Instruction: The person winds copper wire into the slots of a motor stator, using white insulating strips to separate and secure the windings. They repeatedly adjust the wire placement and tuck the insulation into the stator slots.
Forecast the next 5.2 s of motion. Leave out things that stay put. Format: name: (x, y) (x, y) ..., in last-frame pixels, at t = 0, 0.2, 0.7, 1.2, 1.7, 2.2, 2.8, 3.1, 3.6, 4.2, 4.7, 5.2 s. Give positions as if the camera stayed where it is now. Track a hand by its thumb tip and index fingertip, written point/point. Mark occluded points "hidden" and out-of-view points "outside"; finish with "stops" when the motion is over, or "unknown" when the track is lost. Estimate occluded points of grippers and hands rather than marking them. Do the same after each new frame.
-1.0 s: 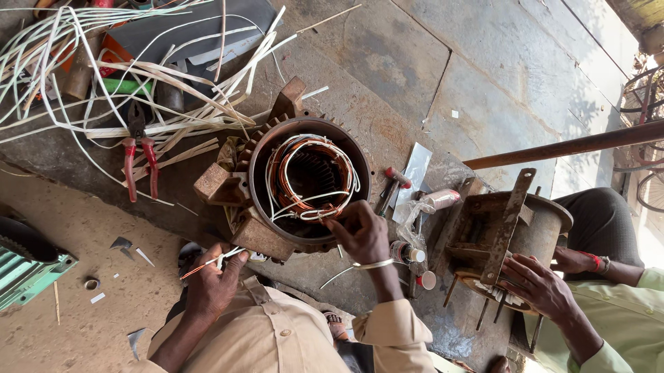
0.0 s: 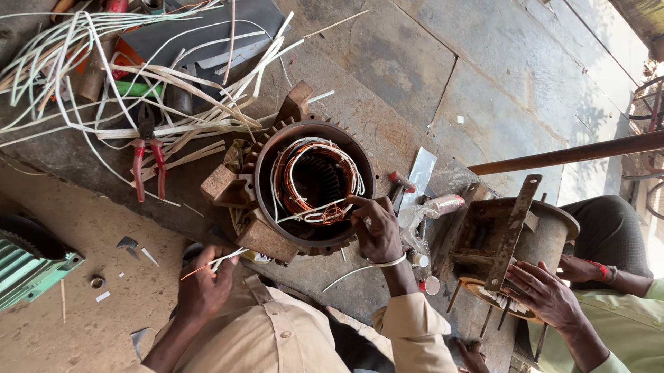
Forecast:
white-sleeved copper lead wires: (220, 260) (217, 257) (223, 265) (226, 253) (236, 259) (247, 273) (242, 271) (244, 268) (261, 260) (259, 262) (260, 268) (268, 267)
small coiled copper wire bundle: (332, 213) (337, 210) (335, 188) (329, 190) stops
short white insulating sleeve: (216, 266) (210, 263) (216, 265) (222, 266) (228, 267) (235, 283) (221, 300) (154, 313) (232, 264) (229, 261) (233, 259) (249, 259)
left hand: (234, 254)/(228, 255) (226, 254)/(218, 255) (232, 264)/(221, 257) (240, 263)/(238, 261) (248, 264)/(254, 259) (261, 284)/(265, 275) (246, 293)/(244, 282) (191, 291)/(191, 286) (259, 267)/(261, 272) (255, 264)/(259, 266) (258, 264)/(260, 268) (267, 265)/(270, 269)
right hand: (356, 218)/(355, 211) (351, 215)/(350, 204) (342, 200)/(350, 188) (333, 210)/(333, 202) (320, 229)/(323, 205) (317, 220)/(324, 210) (314, 218)/(322, 210) (318, 214)/(325, 210) (318, 213)/(331, 215) (316, 222)/(326, 213) (313, 219)/(325, 208) (316, 214)/(326, 206)

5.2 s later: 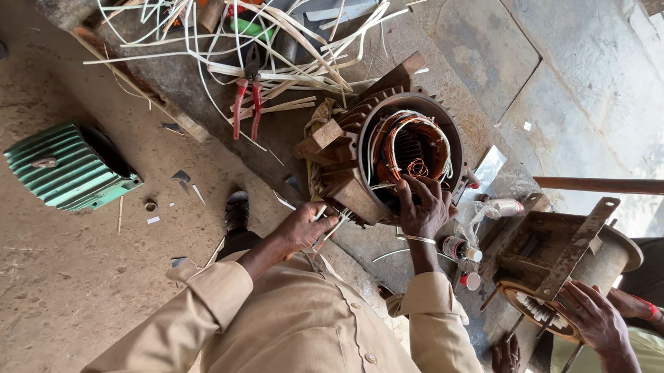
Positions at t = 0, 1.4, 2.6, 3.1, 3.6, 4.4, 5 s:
white-sleeved copper lead wires: (338, 223) (332, 217) (320, 229) (330, 238) hidden hidden hidden
left hand: (337, 221)/(337, 225) (325, 231)/(319, 226) (306, 227)/(321, 214) (316, 250)/(315, 246) (315, 250)/(316, 241) (311, 272)/(307, 262) (316, 279)/(316, 271)
right hand: (397, 183)/(405, 179) (393, 179)/(398, 173) (410, 181)/(416, 175) (412, 172)/(416, 169) (413, 178)/(415, 176) (421, 175)/(418, 173) (424, 186)/(425, 198)

